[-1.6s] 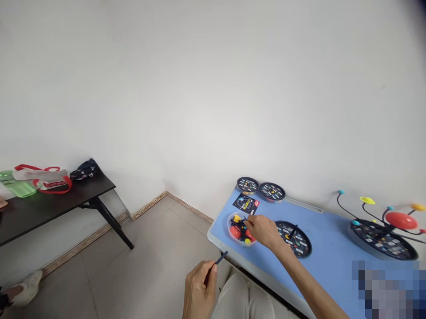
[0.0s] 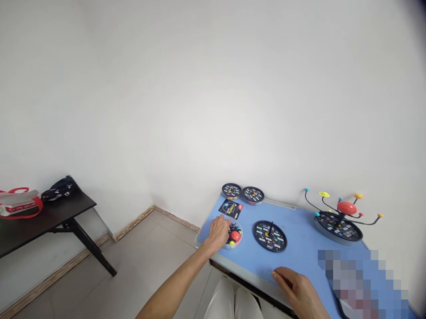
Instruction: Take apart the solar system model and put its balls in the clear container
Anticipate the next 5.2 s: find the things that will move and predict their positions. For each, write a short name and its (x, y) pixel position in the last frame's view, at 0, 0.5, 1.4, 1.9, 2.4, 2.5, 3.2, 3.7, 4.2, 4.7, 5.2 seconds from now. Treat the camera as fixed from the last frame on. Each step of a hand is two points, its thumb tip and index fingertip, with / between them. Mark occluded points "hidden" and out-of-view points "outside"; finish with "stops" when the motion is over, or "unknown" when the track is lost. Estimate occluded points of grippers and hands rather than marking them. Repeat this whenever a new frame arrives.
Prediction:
black center post: (270, 229) (270, 229) (271, 227) (273, 231) (274, 231) (275, 232) (275, 231) (285, 212) (288, 221) (281, 238) (234, 226)
left hand: (224, 225)/(229, 225) (270, 260)/(264, 236) (281, 251)/(262, 223) (273, 254)/(260, 222) (279, 254)/(262, 223) (282, 254)/(263, 222) (272, 249)/(263, 223) (285, 255)/(264, 226) (288, 255)/(265, 223) (259, 264)/(267, 253) (207, 260)/(211, 252)
right hand: (270, 268)/(277, 286) (275, 233)/(273, 233) (270, 232)/(267, 236) (269, 234)/(270, 235) (271, 235)/(271, 239) (270, 236)/(270, 240) (273, 236)/(270, 235) (277, 213)/(278, 217) (278, 221)/(278, 227) (270, 241)/(278, 253) (241, 225)/(240, 232)

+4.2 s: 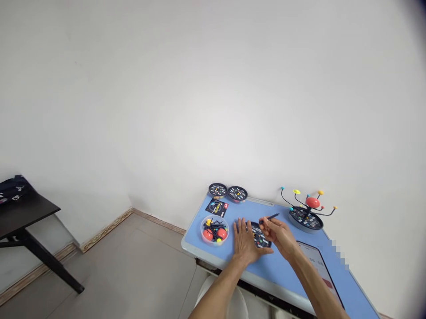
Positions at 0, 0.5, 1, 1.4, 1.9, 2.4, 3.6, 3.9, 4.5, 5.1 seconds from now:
black center post: (270, 218) (264, 233) (221, 226) (217, 224) (220, 226) (221, 228) hidden hidden hidden hidden
round black printed base lid: (258, 236) (258, 236) (258, 236) (258, 236) (258, 236) (258, 236) (254, 235) (255, 231) (247, 239) (251, 238)
left hand: (269, 249)/(249, 221) (245, 260)/(252, 249) (195, 262)/(199, 253) (193, 257)/(196, 248) (200, 248)/(203, 237) (220, 248)/(204, 222) (218, 248)/(210, 225) (220, 249)/(212, 224) (218, 249)/(213, 226) (220, 249)/(216, 229)
right hand: (262, 218)/(262, 224) (255, 237)/(261, 248) (228, 224)/(227, 231) (220, 222)/(223, 224) (227, 225)/(226, 228) (228, 227)/(227, 232) (251, 246)/(256, 227) (250, 242)/(256, 221) (243, 253)/(247, 228) (245, 251)/(251, 227)

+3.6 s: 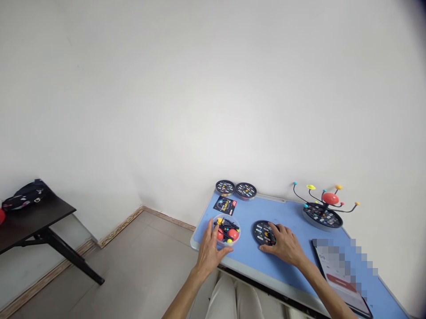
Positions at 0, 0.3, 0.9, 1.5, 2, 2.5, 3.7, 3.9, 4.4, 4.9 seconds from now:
round black printed base lid: (266, 234) (267, 230) (259, 238) (263, 237) (263, 238) (229, 227) (227, 227) (228, 228) (225, 227) (230, 228)
clear round container with balls: (226, 231) (229, 232) (228, 232) (230, 232) (228, 232) (226, 235) hidden hidden hidden (228, 240)
left hand: (228, 247)/(219, 223) (230, 248)/(220, 222) (228, 248)/(222, 225) (230, 248)/(225, 227) (221, 241)/(215, 223) (212, 224)/(213, 219) (214, 226)/(217, 219) stops
right hand: (262, 245)/(267, 225) (262, 241)/(267, 219) (254, 252)/(257, 226) (256, 250)/(262, 225) (258, 251)/(262, 226) (227, 244)/(231, 215) (221, 242)/(229, 220) (221, 242)/(229, 220) (216, 245)/(218, 216) (230, 213)/(225, 209)

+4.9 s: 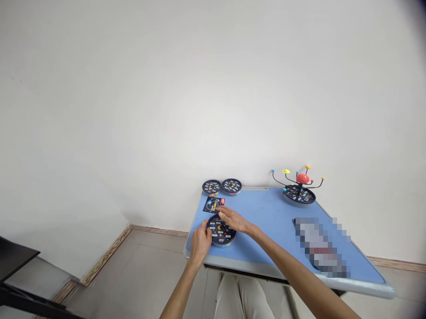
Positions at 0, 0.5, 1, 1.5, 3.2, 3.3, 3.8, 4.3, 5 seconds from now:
round black printed base lid: (221, 229) (223, 230) (227, 231) (228, 229) (227, 231) (227, 231) (227, 232) (227, 230) (230, 234)
clear round container with balls: (221, 241) (224, 244) (227, 246) (227, 243) (229, 246) (229, 245) hidden hidden (232, 249)
left hand: (207, 228)/(209, 220) (207, 227)/(210, 222) (213, 224)/(217, 219) (215, 223)/(219, 219) (232, 249)/(213, 213) (232, 248)/(213, 214) (234, 249)/(211, 216) (233, 250)/(211, 219) (234, 256)/(216, 222)
right hand: (219, 213)/(214, 210) (232, 220)/(233, 227) (240, 229)/(243, 234) (242, 231)/(241, 239) (231, 224)/(233, 211) (235, 244)/(226, 212) (231, 251)/(226, 223) (224, 246)/(232, 229) (240, 227)/(241, 232)

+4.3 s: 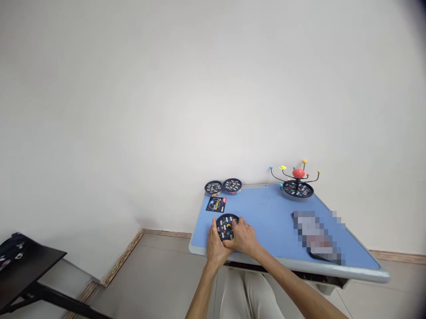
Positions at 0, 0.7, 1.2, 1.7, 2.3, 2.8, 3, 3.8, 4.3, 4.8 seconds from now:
round black printed base lid: (228, 227) (231, 231) (231, 228) (230, 231) (228, 230) (229, 231) (232, 230) (230, 226) (234, 224) (239, 224)
left hand: (234, 245)/(213, 217) (236, 250)/(218, 220) (235, 251)/(217, 220) (237, 252)/(214, 220) (237, 248)/(213, 222) (236, 249)/(213, 222) (238, 250)/(213, 220) (212, 219)/(216, 221) (219, 215)/(222, 225) (225, 214)/(228, 224)
right hand: (225, 242)/(233, 226) (240, 224)/(242, 228) (241, 226)/(242, 232) (239, 223)/(249, 236) (231, 245)/(227, 224) (223, 227)/(232, 223) (239, 214)/(243, 223) (240, 216)/(241, 218) (241, 210)/(244, 217) (249, 214)/(248, 220)

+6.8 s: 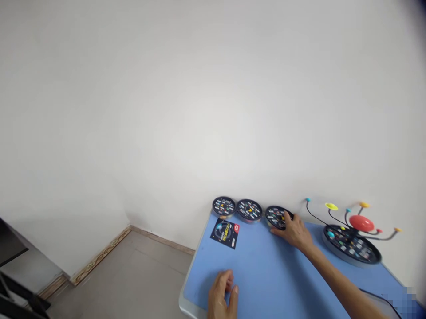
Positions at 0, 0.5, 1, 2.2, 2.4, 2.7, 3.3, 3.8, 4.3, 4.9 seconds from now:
assembled solar system model: (353, 237) (353, 237) (350, 235) (333, 253) (294, 268) (273, 273) (277, 272) (278, 274) stops
left hand: (235, 284)/(234, 275) (254, 280)/(252, 269) (336, 259)/(313, 241) (329, 267)/(302, 248) (300, 292)/(267, 266) (276, 307)/(248, 278) (266, 303)/(248, 281) (275, 306)/(257, 265) (281, 304)/(254, 264) (281, 307)/(252, 264)
right hand: (273, 228)/(283, 215) (306, 259)/(307, 252) (371, 247)/(372, 253) (351, 268)/(347, 270) (315, 279)/(308, 279) (290, 279)/(281, 278) (292, 270)/(300, 286) (292, 274)/(302, 293) (296, 309)/(287, 318) (297, 307)/(289, 313)

